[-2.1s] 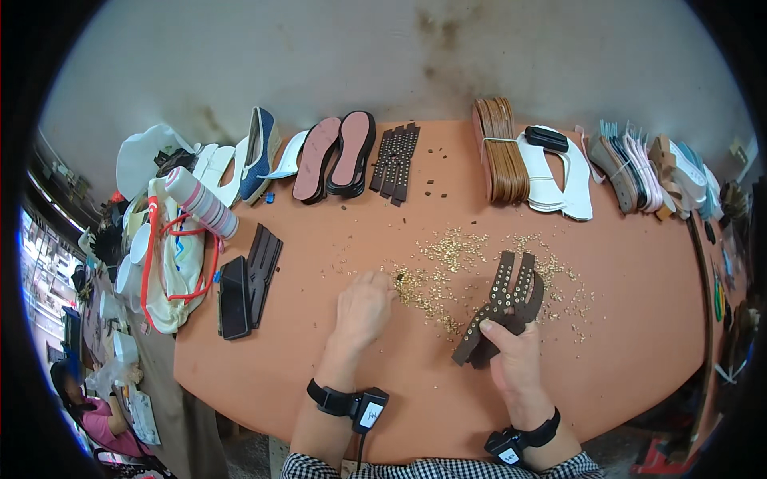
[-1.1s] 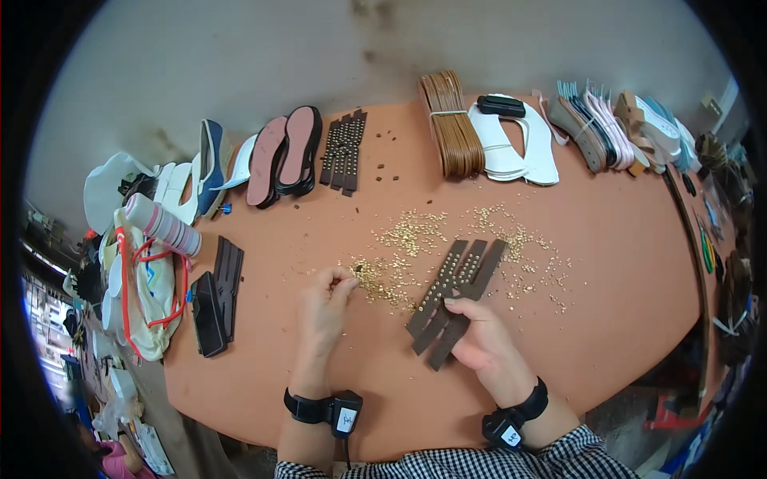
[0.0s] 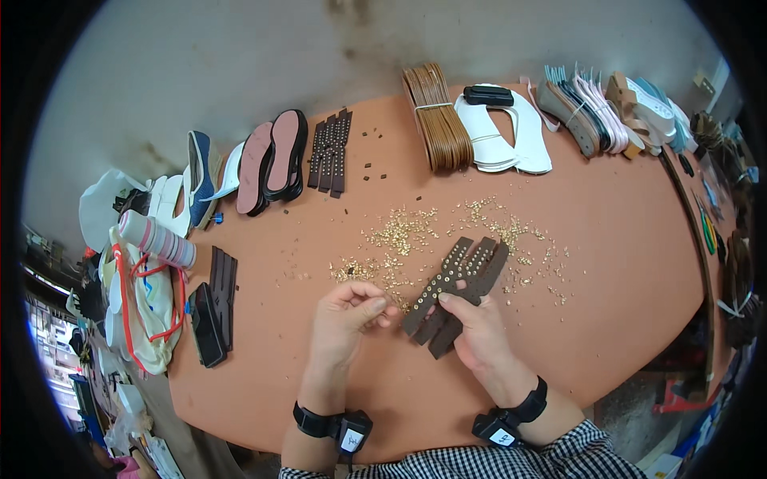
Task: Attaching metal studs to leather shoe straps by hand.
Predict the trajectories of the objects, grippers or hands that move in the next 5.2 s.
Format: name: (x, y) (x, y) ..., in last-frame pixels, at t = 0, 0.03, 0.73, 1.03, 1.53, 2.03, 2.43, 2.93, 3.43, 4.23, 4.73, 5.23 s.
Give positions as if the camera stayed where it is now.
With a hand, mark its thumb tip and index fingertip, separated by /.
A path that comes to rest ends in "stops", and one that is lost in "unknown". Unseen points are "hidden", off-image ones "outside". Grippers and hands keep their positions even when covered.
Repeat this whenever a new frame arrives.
brown studded leather shoe strap: (459, 289) (458, 290) (456, 291) (457, 293) (452, 298) (454, 298) (456, 298) (456, 295) (453, 293) (446, 298) (459, 287) (465, 289)
left hand: (376, 295)/(377, 289) (378, 297)/(379, 291) (402, 317)/(399, 313) (423, 325)/(415, 319) (421, 324)/(416, 319) (420, 325)/(402, 294) (421, 324)/(403, 291) (426, 321)/(411, 297) (337, 298)/(334, 288) (342, 278)/(336, 280) (345, 291)/(343, 287) (356, 292)/(353, 290)
right hand: (445, 295)/(445, 286) (444, 296)/(445, 287) (439, 303)/(440, 293) (437, 307)/(440, 294) (432, 315)/(432, 299) (431, 319)/(427, 306) (432, 319)/(428, 309) (434, 321)/(437, 301) (445, 306)/(448, 288) (439, 305)/(439, 289) (449, 296)/(456, 282) (444, 299)/(452, 284)

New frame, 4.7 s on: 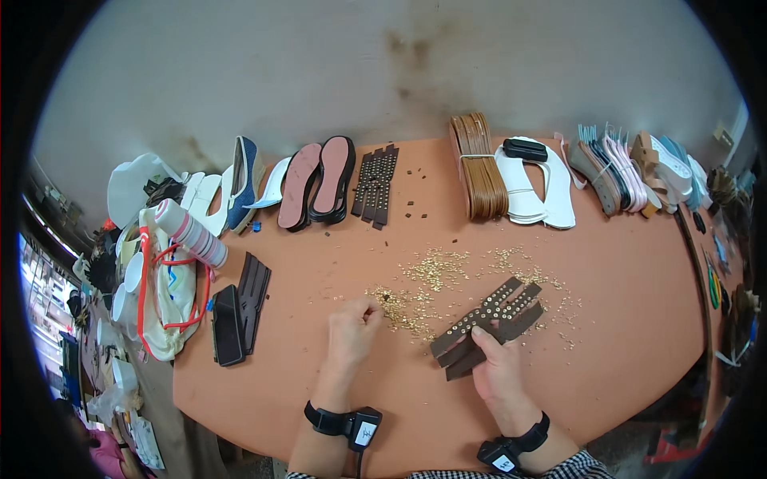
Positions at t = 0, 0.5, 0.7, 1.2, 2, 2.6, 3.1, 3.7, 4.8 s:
left hand: (376, 313)/(375, 309) (387, 316)/(385, 313) (407, 325)/(402, 323) (449, 354)/(439, 347) (453, 351)/(440, 338) (458, 354)/(446, 341) (454, 351)/(442, 344) (431, 341)/(419, 337) (444, 350)/(436, 348)
right hand: (476, 329)/(483, 317) (471, 331)/(480, 318) (466, 337)/(475, 322) (468, 336)/(475, 324) (463, 343)/(467, 326) (464, 342)/(468, 330) (465, 340)/(468, 326) (469, 336)/(474, 326) (471, 334)/(476, 326)

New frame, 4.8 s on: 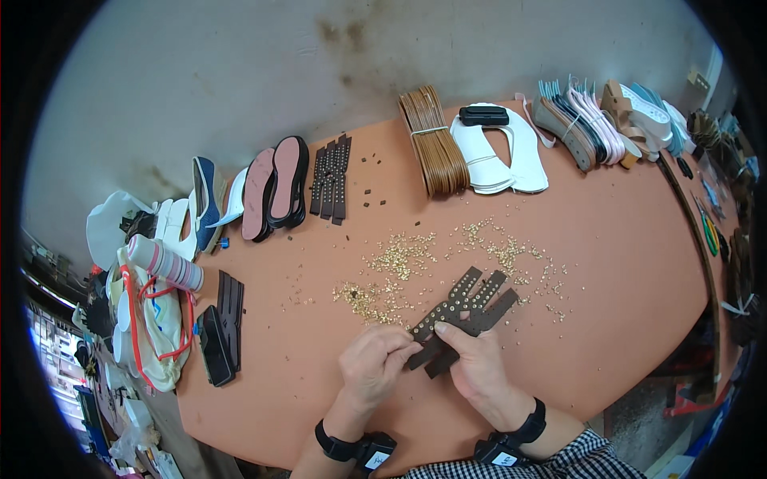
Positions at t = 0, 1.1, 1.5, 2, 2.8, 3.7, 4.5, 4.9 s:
left hand: (416, 343)/(405, 343) (431, 351)/(407, 339) (431, 352)/(403, 331) (429, 349)/(413, 346) (423, 351)/(415, 343) (423, 347)/(417, 341) (422, 350)/(395, 329) (420, 348)/(396, 332)
right hand: (442, 323)/(446, 314) (436, 336)/(437, 320) (432, 342)/(433, 322) (434, 339)/(439, 319) (436, 333)/(446, 314) (434, 336)/(438, 319) (431, 339)/(433, 326) (431, 341)/(434, 326)

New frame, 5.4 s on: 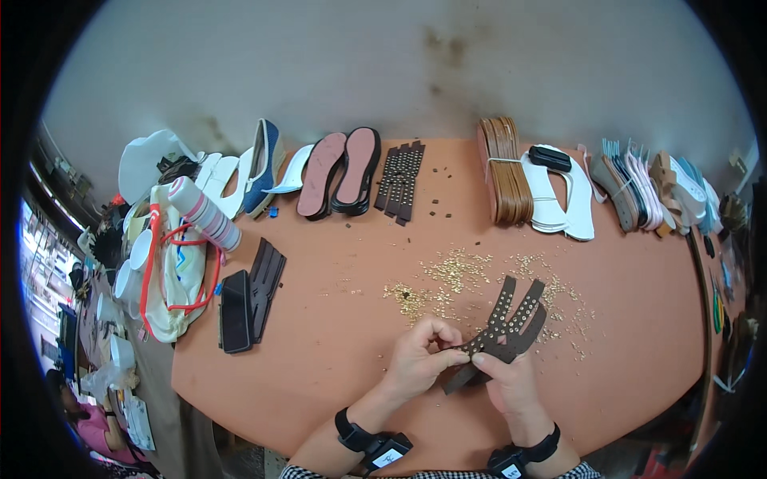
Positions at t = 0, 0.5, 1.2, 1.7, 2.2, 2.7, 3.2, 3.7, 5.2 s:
brown studded leather shoe strap: (500, 338) (502, 333) (499, 333) (508, 332) (513, 331) (515, 330) (509, 329) (504, 334) (512, 335)
left hand: (463, 355)/(450, 339) (369, 304)/(366, 290) (379, 296)/(375, 299) (438, 329)/(433, 328) (427, 321)/(429, 322) (369, 305)/(369, 306) (399, 314)/(394, 307) (394, 305)/(390, 307) (454, 350)/(451, 346)
right hand: (478, 356)/(486, 335) (482, 345)/(493, 327) (474, 344)/(483, 332) (482, 339)/(492, 331) (487, 339)/(496, 332) (493, 334)/(501, 329) (511, 329)/(499, 324) (486, 341)/(494, 327) (481, 342)/(489, 333)

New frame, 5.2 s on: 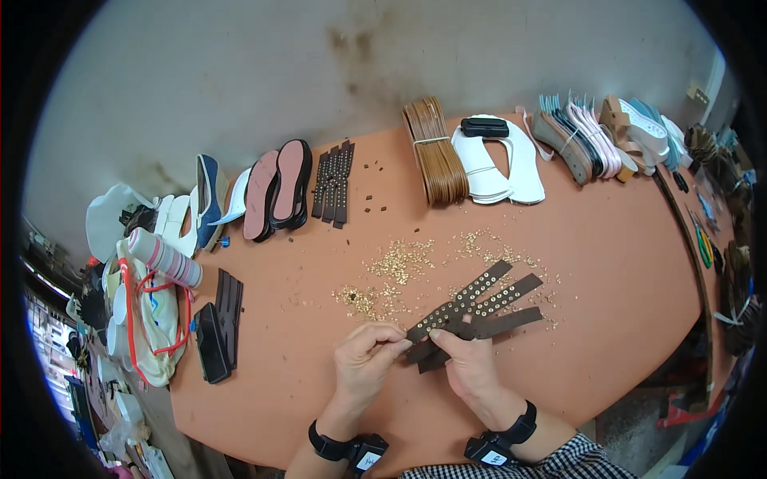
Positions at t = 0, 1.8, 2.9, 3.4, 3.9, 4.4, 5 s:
brown studded leather shoe strap: (465, 319) (456, 324) (454, 327) (455, 327) (453, 327) (439, 336) (459, 326)
left hand: (406, 344)/(401, 341) (420, 347)/(398, 326) (418, 351)/(400, 335) (418, 352)/(397, 335) (419, 356)/(400, 335) (415, 358)/(396, 335) (421, 356)/(404, 338)
right hand: (433, 331)/(440, 321) (428, 338)/(434, 324) (428, 344)/(432, 329) (427, 345)/(432, 331) (426, 349)/(434, 328) (424, 348)/(426, 336) (426, 352)/(432, 335)

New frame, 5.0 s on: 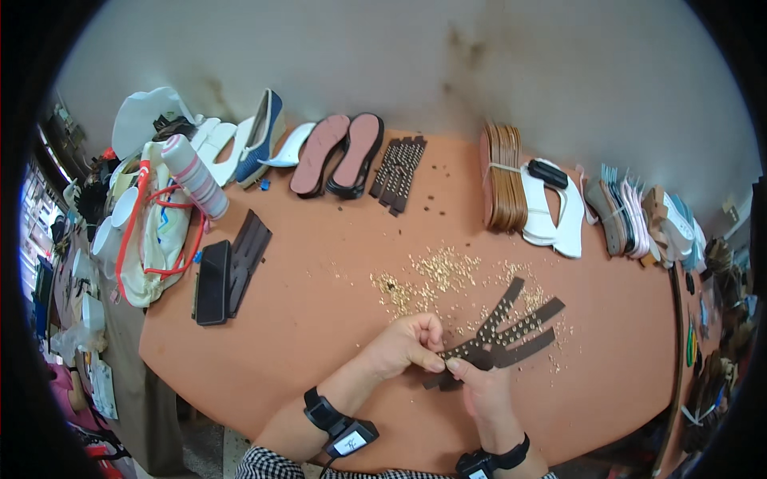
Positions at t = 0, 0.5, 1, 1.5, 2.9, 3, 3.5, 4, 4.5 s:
brown studded leather shoe strap: (489, 345) (491, 344) (485, 336) (496, 332) (472, 331) (465, 334) (467, 334) (472, 335) (478, 335)
left hand: (443, 363)/(432, 341) (449, 364)/(438, 340) (454, 353)/(441, 334) (457, 346)/(445, 327) (429, 354)/(414, 332) (428, 356)/(416, 332) (427, 358)/(421, 328) (436, 351)/(428, 335) (440, 347)/(435, 338)
right hand: (453, 361)/(463, 347) (459, 361)/(475, 340) (462, 349)/(475, 329) (460, 345)/(459, 333) (447, 345)/(448, 331) (448, 344)/(449, 333) (447, 347)/(446, 336) (452, 341)/(456, 330) (455, 340)/(463, 329)

